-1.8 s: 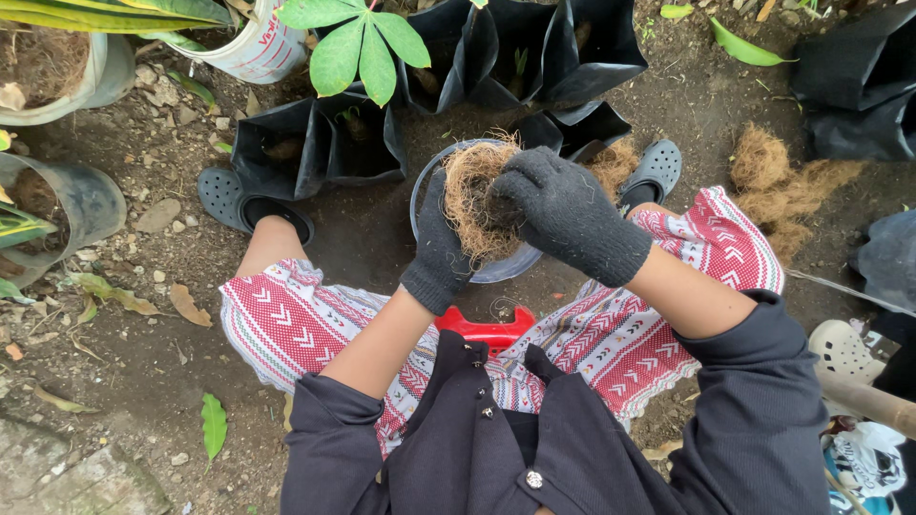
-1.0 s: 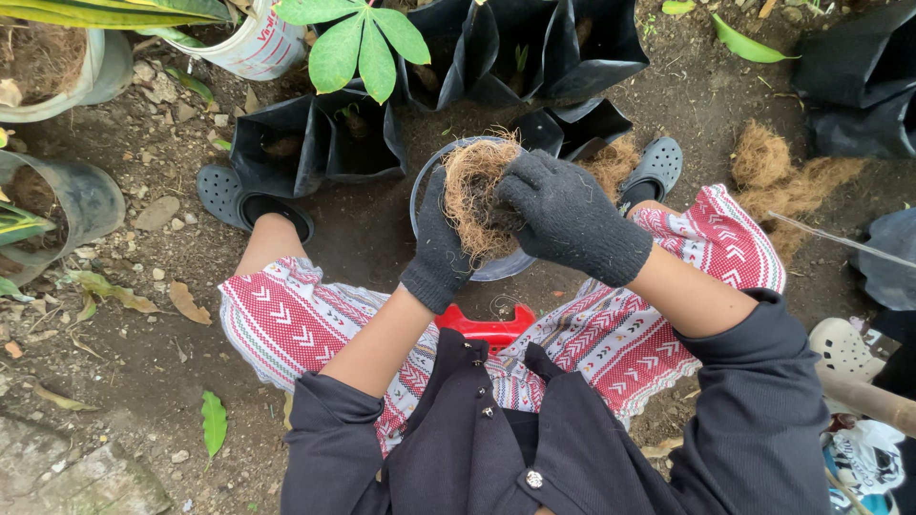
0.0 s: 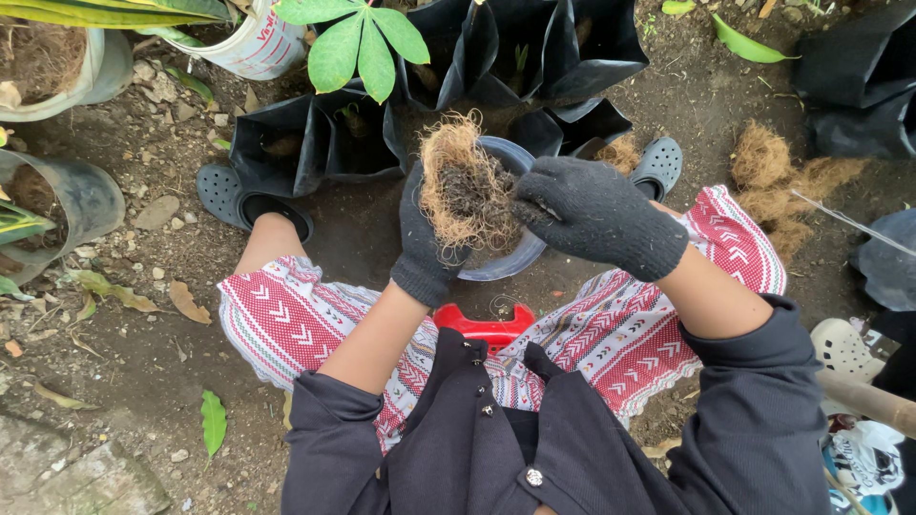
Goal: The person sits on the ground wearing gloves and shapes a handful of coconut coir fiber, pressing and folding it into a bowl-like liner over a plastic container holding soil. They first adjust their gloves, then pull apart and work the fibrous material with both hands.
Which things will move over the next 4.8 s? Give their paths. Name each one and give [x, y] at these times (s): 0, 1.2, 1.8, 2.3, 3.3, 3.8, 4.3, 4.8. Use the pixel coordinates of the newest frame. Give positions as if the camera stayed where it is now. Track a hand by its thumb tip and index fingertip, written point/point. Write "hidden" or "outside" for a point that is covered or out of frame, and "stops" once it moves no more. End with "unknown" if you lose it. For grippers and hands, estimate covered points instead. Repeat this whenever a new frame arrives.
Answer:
brown coconut coir nest: [467, 190] [469, 183] [415, 167] [405, 191] [414, 188] stops
left hand: [431, 173]/[450, 146] [430, 172]/[451, 146] [361, 157]/[396, 131] [369, 189]/[380, 159] [396, 189]/[391, 155] [396, 195]/[388, 156] [384, 186]/[390, 153] [386, 187]/[391, 156]
right hand: [517, 218]/[521, 202] [521, 216]/[512, 202] [474, 219]/[471, 206] [461, 204]/[463, 183] [425, 214]/[431, 179] [423, 210]/[429, 173] [427, 209]/[434, 172] [428, 207]/[437, 169]

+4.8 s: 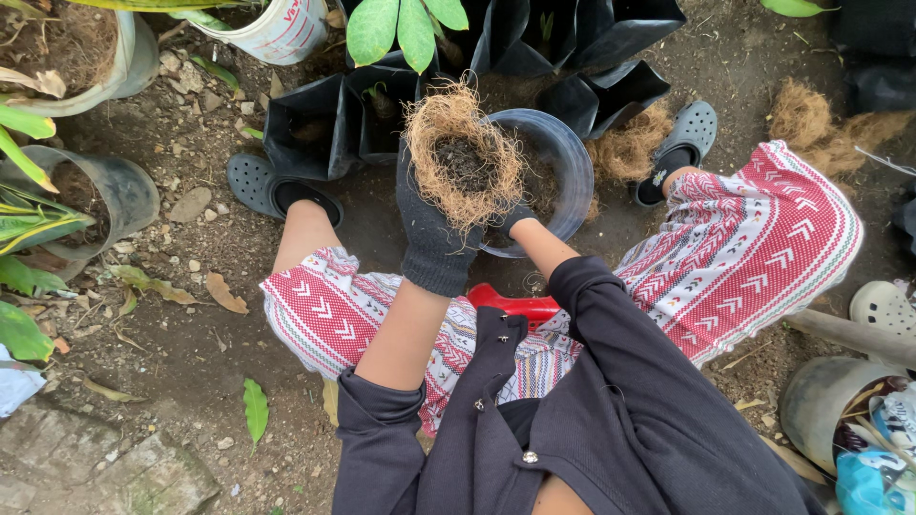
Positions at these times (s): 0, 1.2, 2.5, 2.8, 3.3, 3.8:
left hand: [429, 160]/[432, 129] [468, 172]/[435, 128] [486, 180]/[440, 128] [477, 174]/[442, 129] [443, 166]/[429, 131] [479, 172]/[435, 125]

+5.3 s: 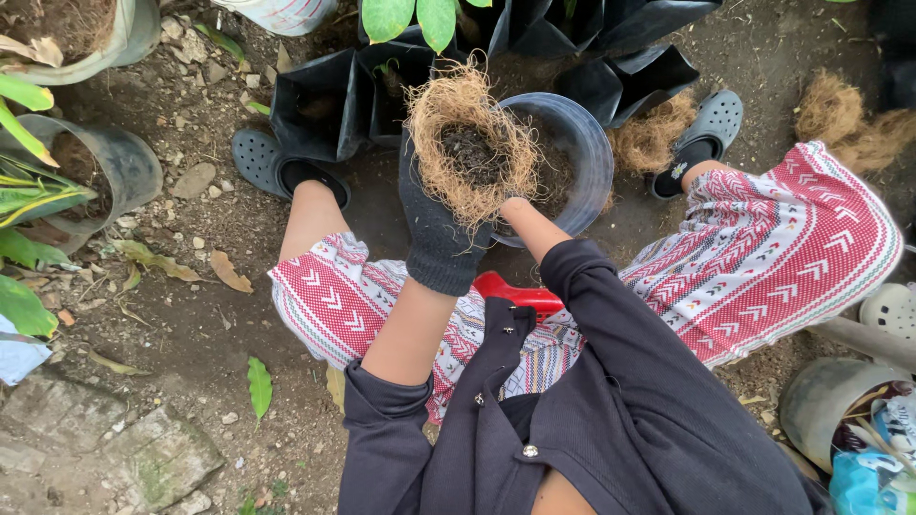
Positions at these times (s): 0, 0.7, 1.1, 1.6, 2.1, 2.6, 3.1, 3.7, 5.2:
right hand: [485, 144]/[457, 135] [512, 127]/[494, 121] [502, 125]/[486, 117] [508, 134]/[487, 133] [504, 133]/[495, 124] [496, 151]/[503, 113] [484, 152]/[479, 141] [496, 146]/[494, 133] [501, 129]/[501, 106]

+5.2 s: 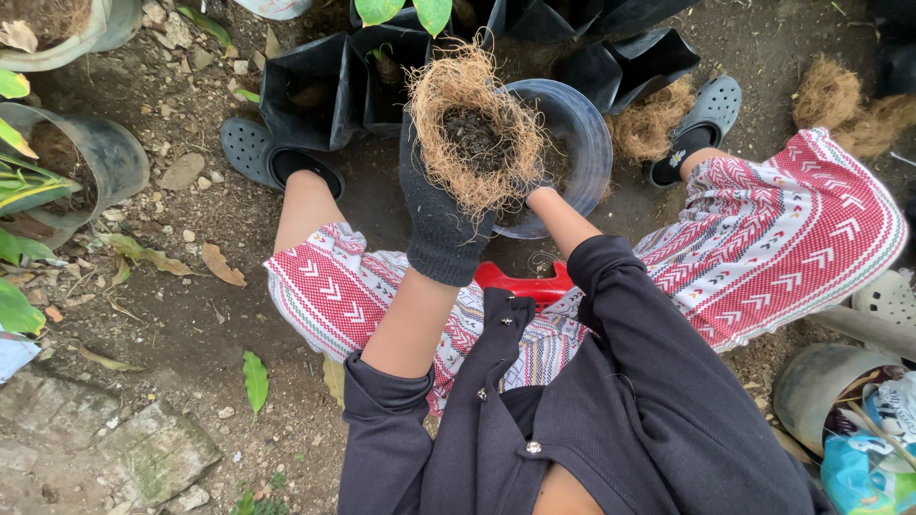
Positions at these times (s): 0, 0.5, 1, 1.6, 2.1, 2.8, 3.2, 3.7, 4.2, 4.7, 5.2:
brown coconut coir nest: [474, 132] [473, 132] [478, 132] [481, 127] [481, 122] [521, 137] [563, 150] [572, 146] stops
clump of dark soil: hidden hidden hidden hidden hidden [605, 163] [581, 156] [584, 147] [576, 146] [580, 153] hidden
left hand: [476, 148]/[446, 100] [494, 156]/[448, 100] [490, 151]/[448, 96] [475, 138]/[440, 90] [462, 124]/[452, 82] [476, 109]/[509, 88] [531, 127]/[557, 108] [557, 129]/[576, 104] [543, 127]/[562, 101] [565, 143]/[563, 104] [538, 120]/[570, 106]
right hand: [500, 117]/[500, 94] [497, 114]/[469, 107] [495, 114]/[466, 111] [482, 132]/[458, 132] [511, 178]/[504, 170] [624, 172]/[598, 148] [603, 174]/[589, 139] [605, 164]/[594, 126] [602, 163]/[587, 117] [592, 170]/[579, 119] [585, 176]/[558, 144]

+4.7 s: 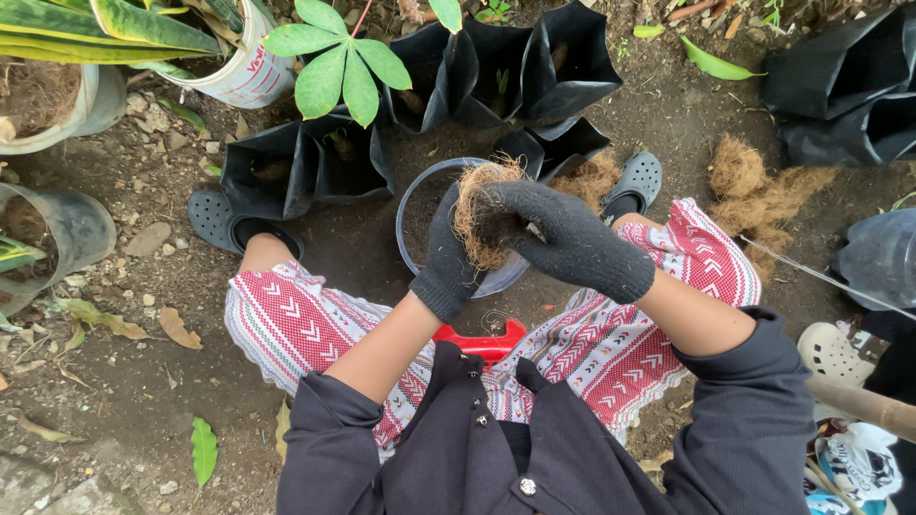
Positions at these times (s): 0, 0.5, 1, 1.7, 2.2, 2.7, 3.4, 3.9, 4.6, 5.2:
brown coconut coir nest: [488, 215] [494, 217] [489, 219] [486, 220] [486, 221] [480, 215] [442, 202] [442, 205] [486, 228] [482, 228]
left hand: [490, 214]/[487, 181] [466, 194]/[494, 182] [497, 221]/[486, 182] [502, 230]/[486, 185] [498, 226]/[483, 183] [464, 200]/[472, 175] [403, 184]/[427, 164] [401, 189]/[423, 166] [447, 206]/[476, 192] [442, 205]/[472, 192]
right hand: [507, 239]/[489, 195] [507, 243]/[477, 216] [518, 238]/[498, 213] [523, 228]/[493, 202] [519, 233]/[498, 206] [524, 235]/[497, 206] [516, 249]/[497, 225] [504, 257]/[493, 224] [496, 229]/[492, 221] [495, 245]/[494, 239]

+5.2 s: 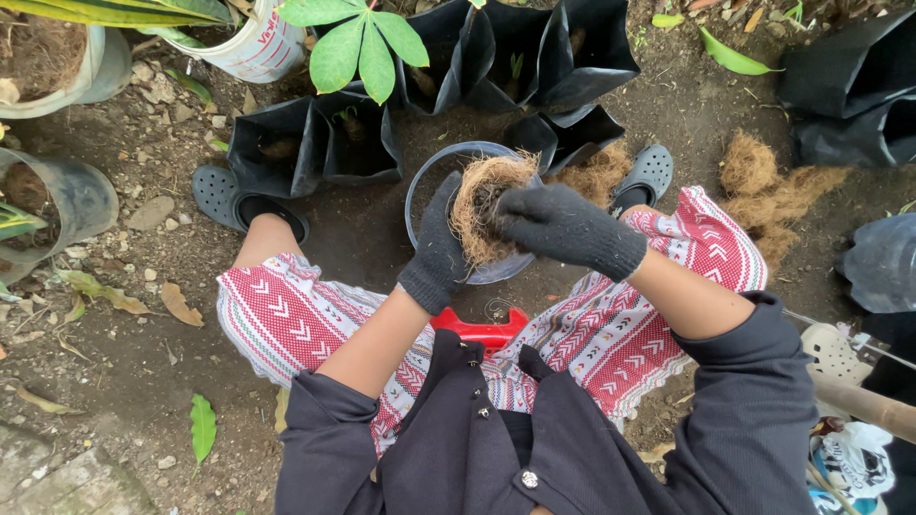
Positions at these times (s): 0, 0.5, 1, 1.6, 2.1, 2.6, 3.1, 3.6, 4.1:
left hand: [450, 185]/[481, 174] [456, 190]/[484, 178] [457, 198]/[471, 173] [457, 191]/[487, 175] [482, 208]/[500, 187] [460, 190]/[498, 181] [457, 191]/[489, 178] [445, 182]/[474, 171] [450, 182]/[487, 173]
right hand: [502, 225]/[501, 220] [510, 203]/[503, 199] [508, 205]/[499, 195] [504, 224]/[495, 217] [500, 219]/[492, 209] [509, 197]/[496, 195] [503, 202]/[492, 198] [519, 172]/[506, 165] [494, 225]/[482, 196]

